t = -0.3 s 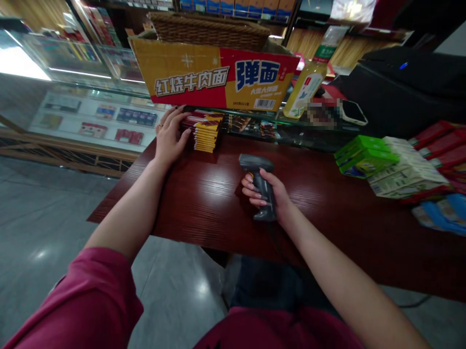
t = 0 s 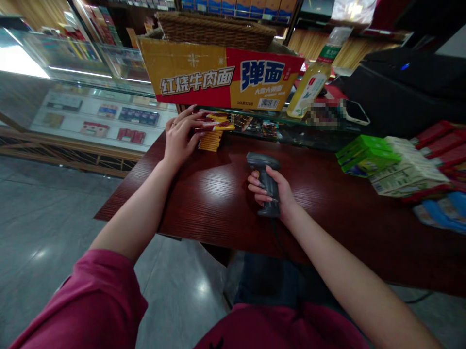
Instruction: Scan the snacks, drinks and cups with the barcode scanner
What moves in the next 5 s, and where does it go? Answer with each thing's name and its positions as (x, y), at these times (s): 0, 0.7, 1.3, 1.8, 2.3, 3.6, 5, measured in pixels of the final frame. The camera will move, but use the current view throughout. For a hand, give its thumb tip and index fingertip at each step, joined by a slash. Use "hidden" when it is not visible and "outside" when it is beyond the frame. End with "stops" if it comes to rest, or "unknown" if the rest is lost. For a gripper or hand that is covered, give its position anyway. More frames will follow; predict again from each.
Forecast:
dark gray barcode scanner: (267, 180) (374, 203) (381, 201) (387, 201) (406, 207) (404, 201) (389, 205)
maroon and yellow snack packet: (216, 125) (305, 165) (323, 166) (327, 167) (331, 170) (344, 153) (339, 154)
left hand: (205, 133)/(205, 126) (301, 158)/(297, 159) (317, 162)/(313, 159) (317, 164)/(315, 160) (312, 174)/(321, 169) (322, 164)/(329, 149) (311, 164)/(311, 159)
right hand: (265, 168)/(260, 176) (369, 192)/(354, 201) (376, 189)/(360, 198) (383, 188)/(366, 198) (404, 196)/(383, 207) (401, 190)/(387, 201) (389, 194)/(370, 205)

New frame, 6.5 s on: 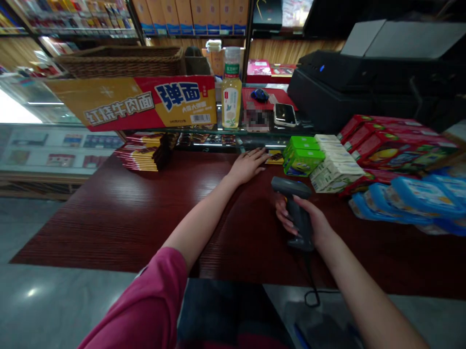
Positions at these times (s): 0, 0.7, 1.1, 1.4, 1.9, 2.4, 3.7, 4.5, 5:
dark gray barcode scanner: (297, 208) (259, 209) (261, 208) (278, 203) (275, 212) (287, 208) (270, 213) (242, 195) (262, 205)
maroon and yellow snack packet: hidden (146, 154) (188, 159) (247, 166) (251, 178) (247, 164) (268, 154) stops
maroon and yellow snack packet: hidden hidden hidden hidden hidden hidden hidden (204, 168) (240, 171)
left hand: (262, 167)/(271, 155) (144, 163)/(143, 150) (180, 166)/(184, 159) (236, 167)/(239, 165) (245, 174)/(246, 173) (241, 167)/(242, 161) (156, 164)/(144, 143) (194, 170)/(198, 163) (235, 169)/(235, 166)
right hand: (293, 197)/(286, 209) (259, 199)/(254, 209) (256, 196)/(252, 207) (275, 194)/(268, 203) (266, 202)/(262, 213) (282, 196)/(275, 207) (267, 201)/(259, 211) (235, 185)/(233, 193) (254, 195)/(251, 205)

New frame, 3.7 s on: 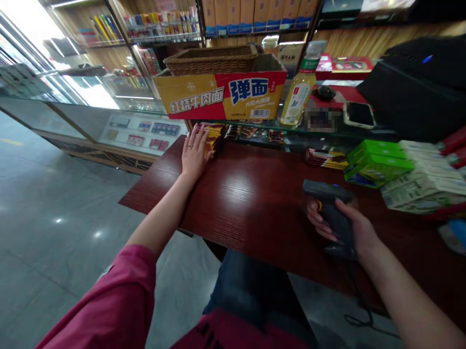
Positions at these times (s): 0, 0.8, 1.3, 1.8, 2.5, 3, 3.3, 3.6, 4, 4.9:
dark gray barcode scanner: (335, 213) (303, 190) (326, 204) (331, 204) (381, 200) (369, 203) (303, 202) (261, 195) (269, 195) (281, 197)
maroon and yellow snack packet: hidden (260, 159) (294, 168) (292, 171) (334, 155) (329, 154) stops
maroon and yellow snack packet: hidden hidden hidden hidden hidden hidden hidden hidden (222, 144) (249, 166)
left hand: (216, 150)/(212, 130) (252, 160)/(256, 154) (290, 166)/(289, 163) (289, 166)/(288, 164) (326, 162)/(338, 158) (295, 159)/(309, 145) (213, 150)/(214, 131) (194, 152)/(198, 134) (214, 149)/(217, 146) (240, 164)/(242, 163)
right hand: (335, 201)/(319, 209) (298, 179)/(291, 186) (320, 191)/(311, 202) (326, 191)/(316, 202) (383, 187)/(365, 196) (368, 189)/(354, 199) (299, 190)/(294, 201) (256, 184)/(253, 195) (264, 185)/(260, 194) (274, 186)/(271, 196)

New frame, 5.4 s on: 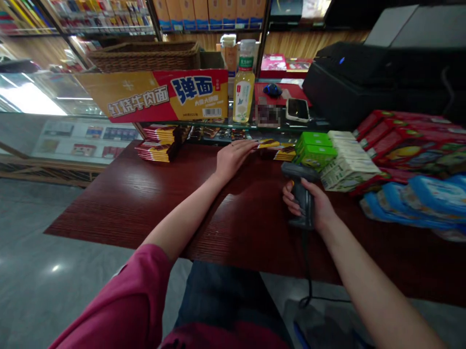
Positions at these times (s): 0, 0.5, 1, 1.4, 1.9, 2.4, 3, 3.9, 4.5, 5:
dark gray barcode scanner: (302, 191) (303, 186) (277, 196) (239, 195) (241, 196) (235, 201) (242, 199) (312, 188) (302, 196) (245, 195)
maroon and yellow snack packet: (265, 143) (287, 146) (274, 149) (274, 149) (274, 149) (274, 149) (274, 149) hidden hidden hidden
maroon and yellow snack packet: hidden hidden hidden hidden (178, 153) (213, 177) (212, 173) (285, 145) (280, 144) (280, 144)
left hand: (252, 152)/(259, 145) (273, 155)/(280, 145) (182, 156)/(184, 139) (149, 159)/(153, 150) (167, 155)/(170, 151) (206, 171)/(208, 172) (204, 169)/(206, 167) (275, 152)/(283, 145) (215, 157)/(222, 144) (151, 160)/(155, 148)
right hand: (299, 180)/(291, 190) (300, 174)/(290, 185) (273, 184)/(267, 195) (232, 185)/(230, 196) (234, 187)/(232, 198) (224, 194)/(225, 205) (234, 189)/(233, 201) (310, 175)/(301, 186) (302, 185)/(292, 195) (242, 185)/(238, 197)

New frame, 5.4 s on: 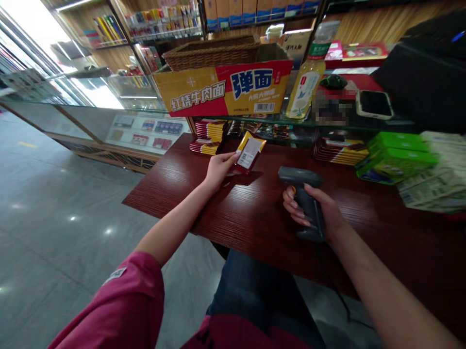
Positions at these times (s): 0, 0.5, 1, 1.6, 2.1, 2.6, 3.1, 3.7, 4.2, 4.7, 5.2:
dark gray barcode scanner: (307, 199) (300, 200) (327, 198) (393, 196) (395, 203) (321, 203) (321, 201) (315, 200) (357, 206) (413, 205) (412, 208)
maroon and yellow snack packet: (249, 152) (259, 174) (258, 160) (344, 143) (343, 142) (343, 142) (343, 142) (343, 142) (343, 142) hidden hidden
maroon and yellow snack packet: hidden hidden hidden hidden hidden hidden (277, 166) (277, 176) (278, 150) (346, 140) (346, 142)
left hand: (239, 153)/(240, 154) (255, 169)/(257, 170) (254, 161)/(254, 157) (336, 152)/(346, 144) (287, 148)/(295, 139) (206, 150)/(207, 144) (267, 158)/(269, 160) (272, 166)/(273, 168) (276, 152)/(277, 148) (339, 151)/(352, 143) (317, 152)/(329, 138)
right hand: (302, 187)/(292, 199) (290, 189)/(287, 202) (323, 185)/(309, 197) (396, 180)/(369, 194) (392, 187)/(365, 198) (319, 189)/(303, 205) (320, 187)/(308, 202) (309, 189)/(303, 203) (360, 192)/(337, 204) (414, 189)/(389, 202) (410, 193)/(386, 206)

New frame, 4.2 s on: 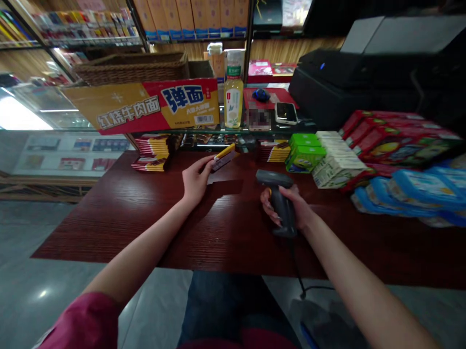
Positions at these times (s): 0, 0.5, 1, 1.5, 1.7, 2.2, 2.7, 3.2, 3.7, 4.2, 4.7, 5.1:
dark gray barcode scanner: (280, 199) (314, 190) (313, 192) (286, 204) (259, 199) (221, 193) (230, 198) (261, 190) (302, 196) (298, 189) (272, 195) (225, 193)
maroon and yellow snack packet: (222, 158) (275, 142) (276, 144) (276, 144) (276, 144) (276, 144) (276, 144) (276, 144) hidden hidden hidden hidden
maroon and yellow snack packet: hidden hidden hidden hidden (163, 161) (198, 170) (217, 176) (209, 164) (277, 142) stops
left hand: (216, 161)/(218, 157) (270, 152)/(277, 145) (252, 156)/(259, 143) (152, 170)/(148, 159) (153, 172)/(155, 159) (183, 164)/(186, 165) (209, 167)/(210, 169) (201, 162)/(204, 160) (272, 150)/(277, 144) (271, 153)/(277, 139) (169, 169)/(168, 155) (157, 173)/(160, 161)
right hand: (279, 187)/(269, 200) (312, 178)/(301, 190) (310, 181)/(300, 194) (283, 187)/(276, 202) (255, 185)/(250, 200) (213, 183)/(212, 194) (219, 188)/(222, 200) (257, 180)/(250, 192) (303, 185)/(286, 198) (295, 176)/(282, 189) (268, 184)/(260, 192) (219, 182)/(214, 192)

